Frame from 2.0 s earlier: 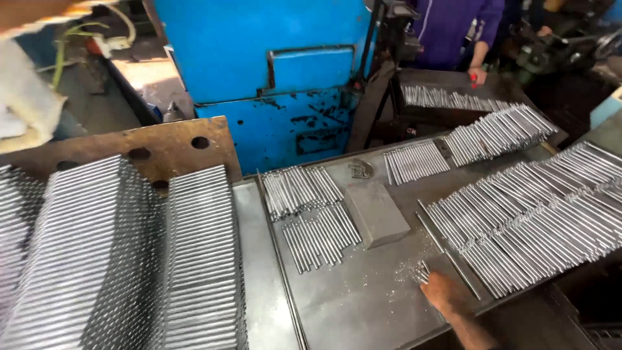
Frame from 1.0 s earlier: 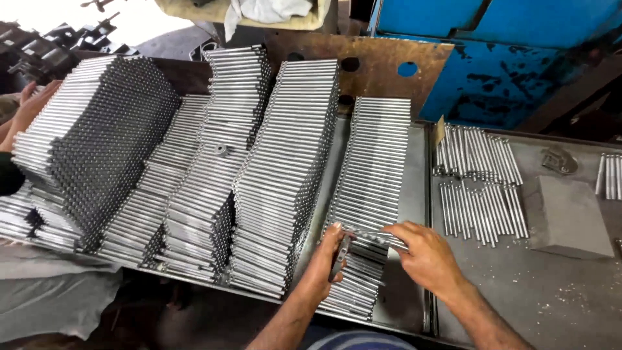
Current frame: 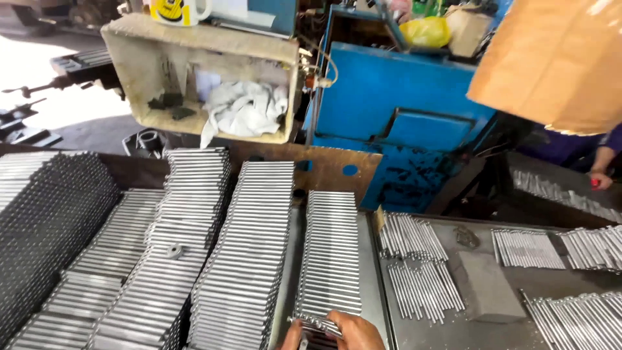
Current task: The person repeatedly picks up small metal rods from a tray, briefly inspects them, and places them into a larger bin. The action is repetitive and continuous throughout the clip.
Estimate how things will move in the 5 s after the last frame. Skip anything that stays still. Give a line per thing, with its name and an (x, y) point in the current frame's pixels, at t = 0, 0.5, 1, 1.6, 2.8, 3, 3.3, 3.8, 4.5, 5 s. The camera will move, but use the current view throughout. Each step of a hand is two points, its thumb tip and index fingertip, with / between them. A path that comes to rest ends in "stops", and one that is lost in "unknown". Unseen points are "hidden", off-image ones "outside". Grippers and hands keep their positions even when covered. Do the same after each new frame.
dark metal snap gauge: hidden hidden (312, 348) (308, 334) (311, 332) (302, 336) (307, 331) (315, 331) (305, 298) (303, 295)
bunch of steel rods: (319, 325) (310, 317) (328, 325) (323, 302) (324, 318) (320, 293) (329, 284) (321, 319) hidden hidden
right hand: (341, 335)/(324, 324) (323, 328)/(322, 318) (324, 338)/(329, 340) (323, 310)/(321, 312) (320, 329)/(321, 339) (339, 301)/(321, 294) (340, 291)/(338, 281) (322, 325)/(329, 339) (361, 293)/(363, 275) (335, 268)/(339, 248)

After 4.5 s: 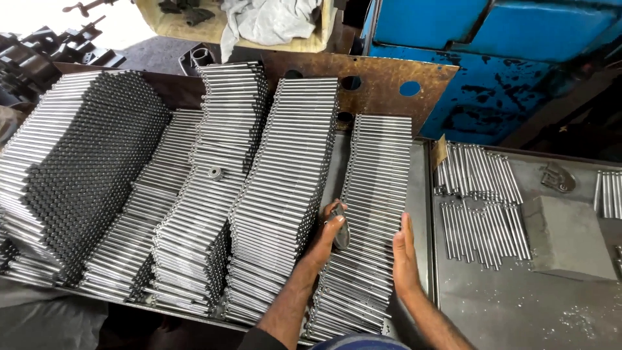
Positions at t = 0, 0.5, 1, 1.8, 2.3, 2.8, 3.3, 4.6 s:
dark metal snap gauge: (339, 229) (337, 227) (347, 210) (363, 140) (357, 143) (353, 150) (356, 194) (352, 175)
left hand: (337, 217)/(346, 207) (337, 219)/(342, 210) (353, 201)/(355, 190) (363, 123)/(365, 135) (349, 127)/(360, 125) (348, 132)/(355, 133) (342, 173)/(359, 172) (361, 159)/(351, 158)
right hand: (399, 233)/(406, 213) (376, 202)/(383, 181) (381, 180)/(378, 156) (428, 141)/(420, 132) (419, 142)/(415, 131) (424, 149)/(413, 141) (359, 258)/(355, 243) (388, 188)/(412, 166)

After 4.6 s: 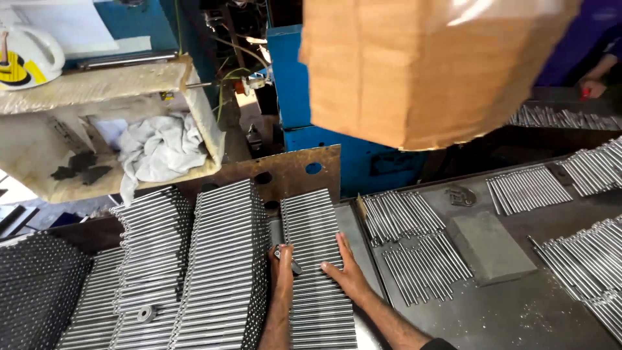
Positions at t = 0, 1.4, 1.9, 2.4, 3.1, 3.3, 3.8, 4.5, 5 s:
dark metal snap gauge: (289, 262) hidden hidden (275, 347) outside outside outside outside outside
bunch of steel rods: hidden (533, 262) (501, 290) (465, 321) (368, 344) outside (309, 345) (322, 343) outside
right hand: (325, 262)/(340, 233) (536, 273)/(540, 272) unknown

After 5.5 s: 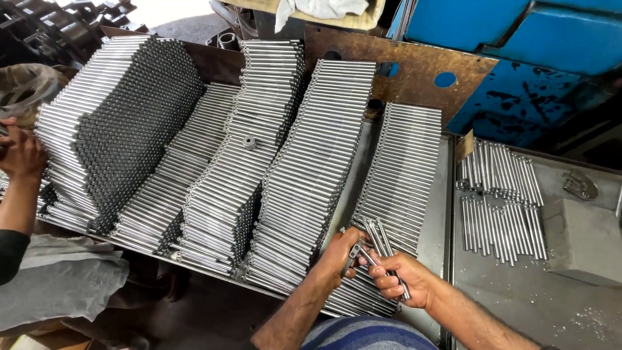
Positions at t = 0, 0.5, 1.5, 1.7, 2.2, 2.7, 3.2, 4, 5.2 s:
dark metal snap gauge: (352, 258) (352, 259) (356, 253) (343, 260) (359, 255) (346, 213) (346, 211) (368, 239) (392, 228)
bunch of steel rods: (383, 253) (378, 222) (376, 243) (376, 222) (368, 246) hidden hidden hidden hidden
left hand: (357, 233)/(370, 244) (350, 227)/(366, 248) (352, 232)/(368, 239) (344, 227)/(354, 242) (354, 231)/(369, 240) (361, 209)/(350, 210) (363, 205)/(338, 198) (370, 207)/(381, 220) (375, 190)/(408, 210)
right hand: (371, 262)/(368, 259) (389, 232)/(387, 219) (371, 252)/(365, 256) (390, 236)/(380, 219) (371, 255)/(370, 259) (423, 235)/(429, 215) (420, 234)/(422, 219) (401, 233)/(391, 223) (415, 235)/(406, 222)

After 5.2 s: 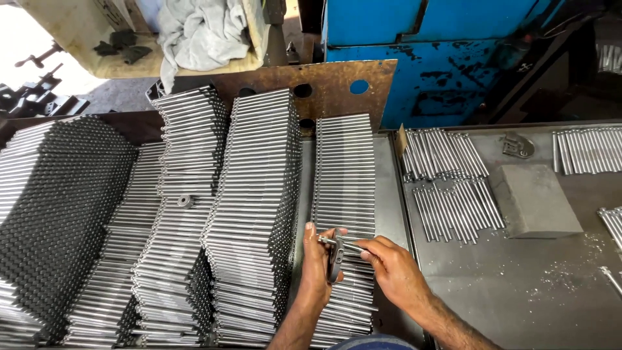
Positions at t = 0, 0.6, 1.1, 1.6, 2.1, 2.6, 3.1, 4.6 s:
dark metal snap gauge: (335, 258) (322, 257) (307, 248) (310, 221) (313, 204) (311, 212) (310, 220) (324, 304)
single steel rod: (346, 243) (424, 207) (413, 210) hidden hidden hidden hidden hidden
bunch of steel rods: hidden hidden hidden hidden hidden outside (589, 281) (348, 264)
left hand: (307, 225)/(349, 233) (315, 237)/(333, 235) (313, 241)/(308, 230) (319, 215)/(313, 203) (326, 199)/(313, 186) unknown
right hand: (364, 254)/(353, 242) (428, 222)/(428, 215) (350, 260)/(365, 222) (355, 219)/(340, 199) (437, 218)/(460, 200) outside (573, 288)/(602, 290) (353, 280)/(351, 279)

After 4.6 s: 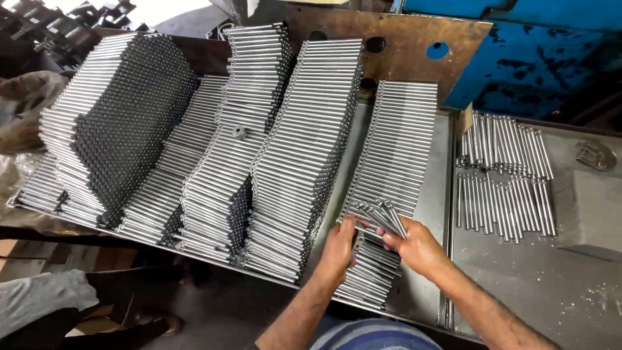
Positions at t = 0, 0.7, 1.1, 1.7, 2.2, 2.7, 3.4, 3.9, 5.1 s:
dark metal snap gauge: (354, 248) (338, 246) (324, 240) (340, 237) (339, 241) (328, 235) (342, 240) (359, 233) (350, 238)
bunch of steel rods: (385, 220) (376, 238) (377, 201) (377, 231) (371, 210) (373, 221) (374, 221) (385, 206) (371, 220)
left hand: (353, 215)/(369, 226) (344, 220)/(350, 228) (317, 211)/(338, 227) (345, 216)/(352, 224) (334, 204)/(346, 215) (329, 208)/(344, 221) (342, 214)/(356, 226) (364, 248)/(371, 231) (345, 209)/(356, 216)
right hand: (386, 235)/(384, 234) (363, 252)/(359, 251) (384, 219)/(388, 205) (363, 246)/(375, 239) (376, 223)/(379, 208) (368, 231)/(375, 244) (358, 229)/(355, 229) (404, 220)/(400, 208) (378, 231)/(373, 222)

